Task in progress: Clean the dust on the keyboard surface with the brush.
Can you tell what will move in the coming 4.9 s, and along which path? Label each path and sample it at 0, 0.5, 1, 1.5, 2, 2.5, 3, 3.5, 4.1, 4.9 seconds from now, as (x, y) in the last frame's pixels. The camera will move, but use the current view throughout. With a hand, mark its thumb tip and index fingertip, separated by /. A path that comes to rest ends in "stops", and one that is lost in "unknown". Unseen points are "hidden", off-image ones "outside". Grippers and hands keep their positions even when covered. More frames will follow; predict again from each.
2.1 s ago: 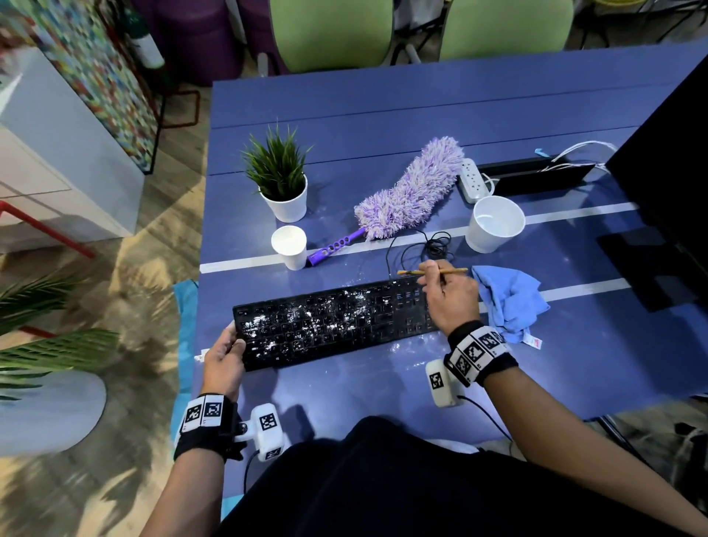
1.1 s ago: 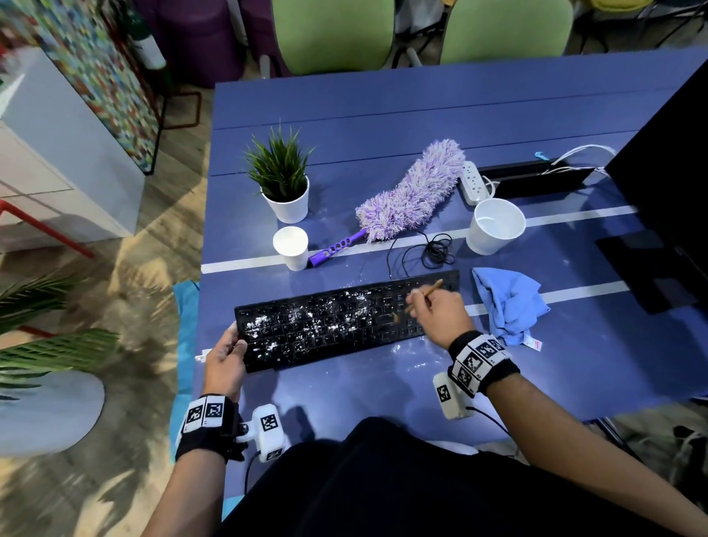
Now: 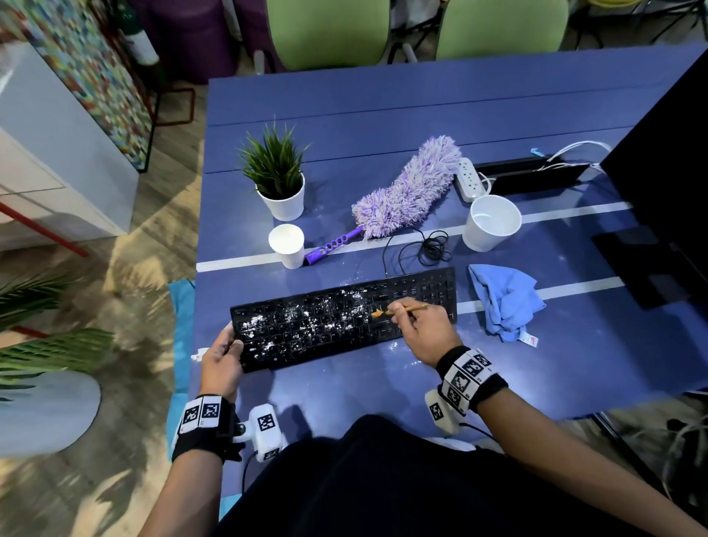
small wooden-handled brush: (400, 310) (415, 292) (406, 314) (418, 307) (417, 318) (403, 325) (414, 300) (423, 309) (432, 303) (443, 298)
right hand: (398, 302)/(391, 310) (413, 286)/(405, 293) (403, 305)/(396, 313) (413, 298)/(406, 305) (414, 308)/(412, 324) (400, 315)/(398, 326) (410, 295)/(403, 301) (420, 303)/(413, 313) (427, 295)/(421, 309) (441, 291)/(433, 301)

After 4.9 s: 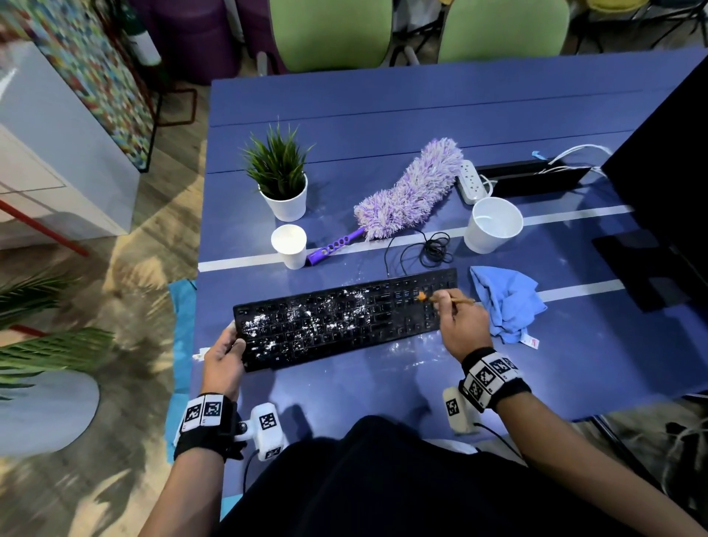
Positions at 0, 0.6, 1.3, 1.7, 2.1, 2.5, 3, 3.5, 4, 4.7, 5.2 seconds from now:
small wooden-handled brush: (446, 299) (439, 289) (424, 300) (420, 292) (389, 294) (390, 299) (392, 291) (424, 278) (424, 278) (378, 302) (423, 288)
right hand: (444, 292)/(435, 302) (435, 282)/(424, 287) (422, 290)/(413, 302) (418, 284)/(406, 291) (386, 289)/(379, 295) (387, 287)/(381, 299) (387, 282)/(385, 292) (415, 270)/(410, 281) (421, 270)/(415, 279) (371, 294)/(371, 304) (413, 278)/(411, 291)

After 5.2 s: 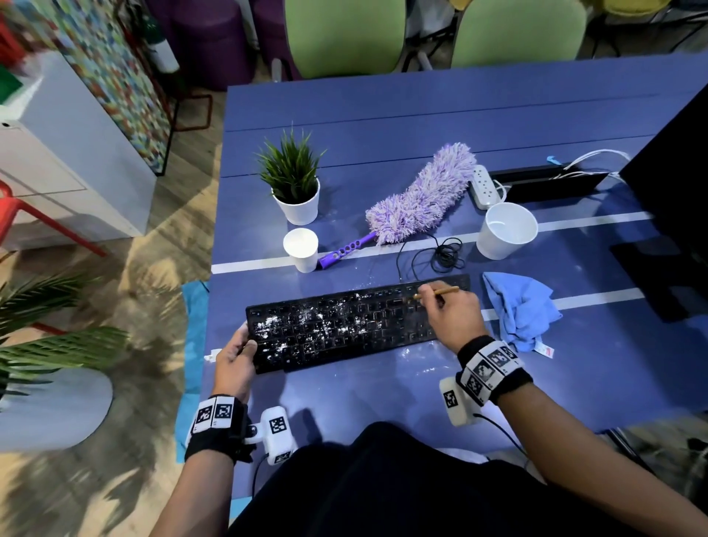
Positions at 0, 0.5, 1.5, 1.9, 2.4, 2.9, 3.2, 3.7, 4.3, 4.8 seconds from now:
small wooden-handled brush: (435, 293) (413, 311) (391, 321) (387, 319) (381, 307) (385, 310) (405, 310) (392, 287) (391, 296) (377, 309)
right hand: (424, 284)/(423, 297) (408, 303)/(403, 312) (384, 311)/(382, 323) (380, 311)/(377, 319) (374, 299)/(370, 310) (381, 299)/(379, 314) (400, 299)/(401, 314) (387, 281)/(379, 285) (387, 286)/(382, 294) (369, 299)/(366, 309)

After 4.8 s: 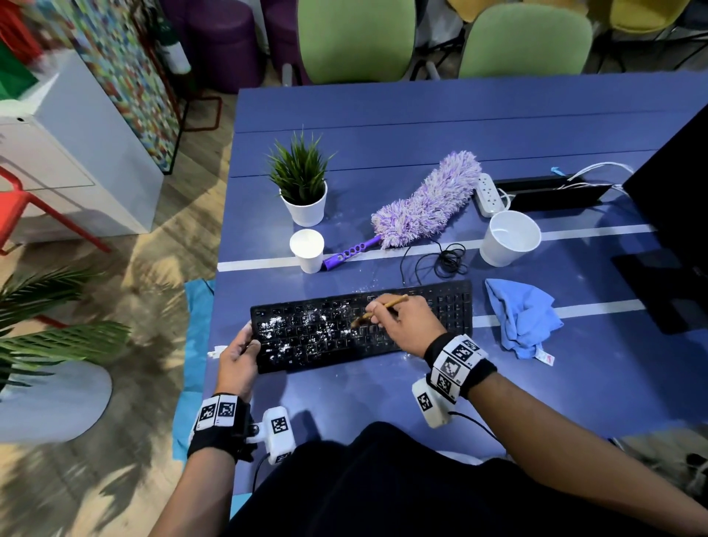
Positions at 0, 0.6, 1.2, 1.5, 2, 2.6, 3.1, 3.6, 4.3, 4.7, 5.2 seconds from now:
small wooden-handled brush: (381, 310) (424, 304) (432, 307) (431, 312) (387, 320) (372, 327) (383, 326) (366, 332) (372, 337) (394, 331) (389, 342)
right hand: (374, 300)/(370, 310) (419, 292)/(419, 308) (427, 299)/(422, 309) (425, 304)/(420, 318) (379, 315)/(373, 320) (366, 319)/(364, 329) (378, 317)/(380, 331) (359, 326)/(353, 333) (367, 330)/(366, 341) (387, 322)/(386, 332) (384, 335)/(380, 343)

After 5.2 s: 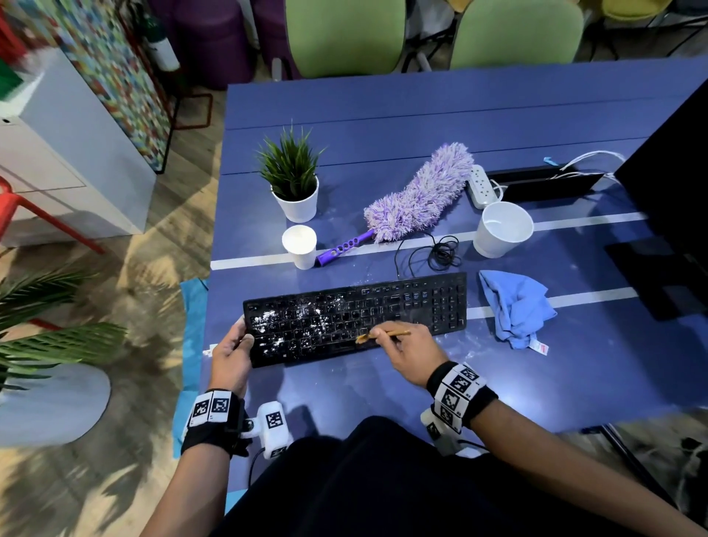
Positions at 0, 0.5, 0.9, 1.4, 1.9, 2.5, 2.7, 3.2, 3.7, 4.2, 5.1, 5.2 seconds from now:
small wooden-handled brush: (383, 335) (398, 320) (387, 321) (412, 326) (421, 315) (429, 297) (428, 286) (417, 291) (393, 290) (392, 291) (385, 279) (380, 282)
right hand: (378, 329)/(374, 337) (393, 313)/(387, 320) (384, 316)/(377, 321) (410, 318)/(401, 325) (420, 302)/(413, 312) (426, 291)/(416, 295) (425, 278)/(415, 281) (415, 284)/(409, 291) (389, 283)/(382, 291) (390, 275)/(384, 293) (381, 268)/(378, 280) (371, 274)/(369, 286)

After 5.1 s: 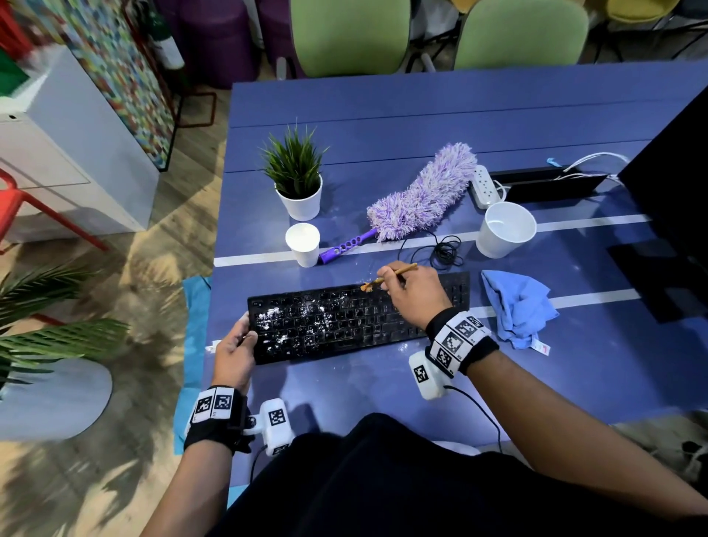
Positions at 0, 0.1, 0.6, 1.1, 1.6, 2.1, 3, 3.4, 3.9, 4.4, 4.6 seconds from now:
small wooden-handled brush: (388, 277) (382, 280) (368, 294) (365, 291) (351, 303) (363, 308) (364, 317) (357, 316) (377, 315) (374, 323) (354, 332)
left hand: (255, 336)/(256, 312) (254, 335)/(254, 311) (260, 336)/(260, 312) (260, 337)/(262, 314) (259, 340)/(262, 315) (260, 339)/(262, 315) (262, 336)/(265, 310) (262, 336)/(265, 312) (262, 339)/(265, 315) (264, 338)/(271, 313) (265, 339)/(272, 315)
right hand: (384, 266)/(380, 278) (374, 272)/(371, 283) (363, 285)/(356, 293) (360, 284)/(353, 294) (346, 298)/(340, 306) (357, 299)/(351, 308) (358, 305)/(357, 318) (350, 309)/(346, 319) (369, 306)/(368, 325) (370, 312)/(369, 326) (346, 323)/(344, 337)

